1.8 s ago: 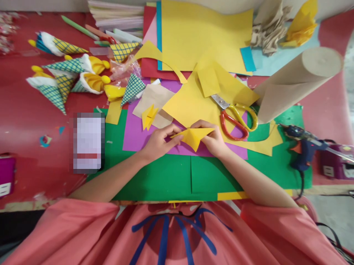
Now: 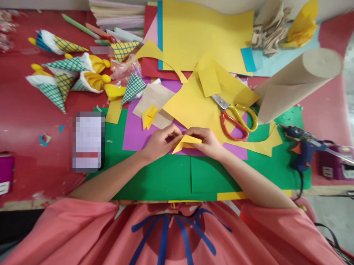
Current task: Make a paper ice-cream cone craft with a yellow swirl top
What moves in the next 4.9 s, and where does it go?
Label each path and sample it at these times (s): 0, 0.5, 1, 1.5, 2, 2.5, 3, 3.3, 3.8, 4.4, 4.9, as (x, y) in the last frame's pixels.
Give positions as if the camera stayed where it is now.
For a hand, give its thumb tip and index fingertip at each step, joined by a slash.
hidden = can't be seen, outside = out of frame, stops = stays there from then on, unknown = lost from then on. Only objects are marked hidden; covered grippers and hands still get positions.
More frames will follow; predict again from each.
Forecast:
small folded yellow paper: (187, 142) (189, 134) (190, 134) (192, 135) (190, 134) (189, 133) (191, 134) (192, 135) (190, 140) (185, 138) (183, 136)
left hand: (186, 140)/(179, 139) (182, 137)/(186, 128) (182, 135)/(186, 127) (182, 137)/(187, 128) (182, 134)/(185, 127) (180, 134)/(183, 127) (181, 135)/(185, 129) (179, 136)/(186, 129) (177, 139)/(190, 133) (174, 134)/(184, 131) (175, 135)/(185, 131)
right hand: (185, 144)/(182, 141) (188, 135)/(189, 135) (184, 136)/(185, 135) (190, 134)/(187, 135) (186, 136)/(184, 138) (185, 137)/(183, 138) (186, 135)/(183, 135) (189, 133)/(184, 134) (188, 133)/(184, 133) (187, 135)/(184, 131) (189, 134)/(188, 133)

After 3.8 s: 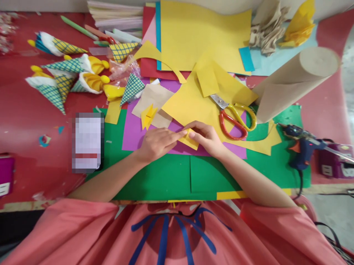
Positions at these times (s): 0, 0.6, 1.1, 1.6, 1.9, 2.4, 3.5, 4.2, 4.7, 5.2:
small folded yellow paper: (189, 139) (184, 137) (182, 136) (184, 138) (183, 135) (182, 134) (185, 135) (186, 135) (185, 133) (182, 137)
left hand: (176, 139)/(189, 133) (173, 134)/(182, 131) (174, 134)/(184, 131) (173, 134)/(187, 130) (175, 134)/(185, 129) (178, 136)/(179, 127) (178, 132)/(180, 128) (178, 133)/(177, 136) (176, 133)/(175, 139) (176, 132)/(174, 137)
right hand: (187, 133)/(183, 133) (186, 134)/(183, 131) (187, 133)/(186, 132) (188, 132)/(187, 131) (188, 130)/(189, 131) (190, 130)/(188, 130) (188, 128)/(188, 128) (188, 129)/(187, 132) (187, 132)/(184, 125) (184, 137)/(181, 129)

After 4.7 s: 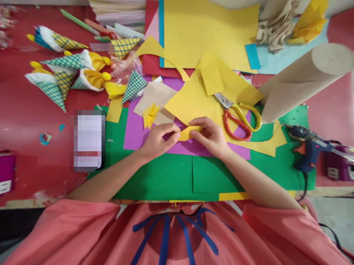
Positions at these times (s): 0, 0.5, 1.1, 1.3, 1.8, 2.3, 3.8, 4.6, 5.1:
small folded yellow paper: (188, 133) (186, 137) (187, 134) (187, 135) (187, 134) (188, 136) (187, 138) (191, 137) (186, 141)
left hand: (179, 133)/(177, 139) (179, 132)/(177, 137) (182, 131)/(180, 133) (182, 130)/(180, 133) (181, 130)/(180, 132) (182, 130)/(180, 134) (181, 130)/(181, 130) (178, 136)/(186, 134) (182, 136)/(184, 127)
right hand: (191, 132)/(188, 125) (188, 137)/(184, 128) (196, 134)/(187, 125) (195, 135)/(186, 127) (195, 135)/(187, 125) (192, 135)/(186, 129) (190, 140)/(180, 130) (203, 123)/(192, 125) (192, 131)/(190, 131)

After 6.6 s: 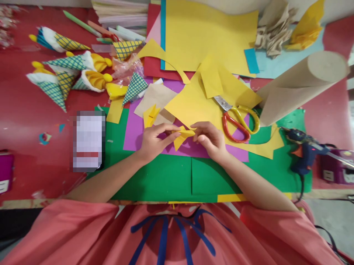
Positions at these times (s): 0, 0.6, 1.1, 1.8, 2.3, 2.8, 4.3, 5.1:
left hand: (181, 133)/(180, 130) (182, 138)/(182, 137) (178, 137)/(179, 134) (180, 136)/(181, 128) (181, 134)/(177, 140) (180, 132)/(172, 140) (182, 134)/(176, 139) (181, 136)/(180, 136)
right hand: (196, 136)/(190, 128) (192, 137)/(189, 137) (188, 139)/(190, 127) (189, 136)/(193, 119) (193, 130)/(191, 127) (193, 130)/(191, 127) (184, 143)/(186, 142) (184, 141)/(188, 142)

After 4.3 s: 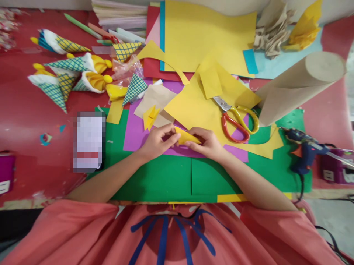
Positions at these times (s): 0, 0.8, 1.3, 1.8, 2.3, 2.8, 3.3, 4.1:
left hand: (181, 134)/(176, 140) (181, 136)/(180, 136) (181, 132)/(173, 141) (182, 133)/(174, 141) (182, 134)/(176, 139) (181, 140)/(177, 124) (183, 139)/(182, 137) (184, 143)/(194, 132)
right hand: (183, 144)/(186, 142) (183, 141)/(187, 142) (188, 134)/(190, 138) (190, 133)/(191, 137) (191, 131)/(191, 136) (188, 136)/(189, 137) (186, 139)/(187, 141) (190, 133)/(192, 142)

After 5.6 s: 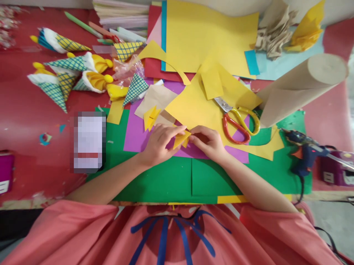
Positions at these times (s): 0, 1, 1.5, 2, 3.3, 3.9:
left hand: (181, 140)/(189, 127) (182, 142)/(185, 130) (182, 141)/(181, 130) (177, 134)/(174, 130) (184, 143)/(186, 139) (181, 140)/(182, 140)
right hand: (189, 137)/(187, 137) (185, 145)/(185, 143) (189, 143)/(183, 141) (191, 139)/(187, 138) (187, 144)/(187, 143) (184, 145)/(184, 139)

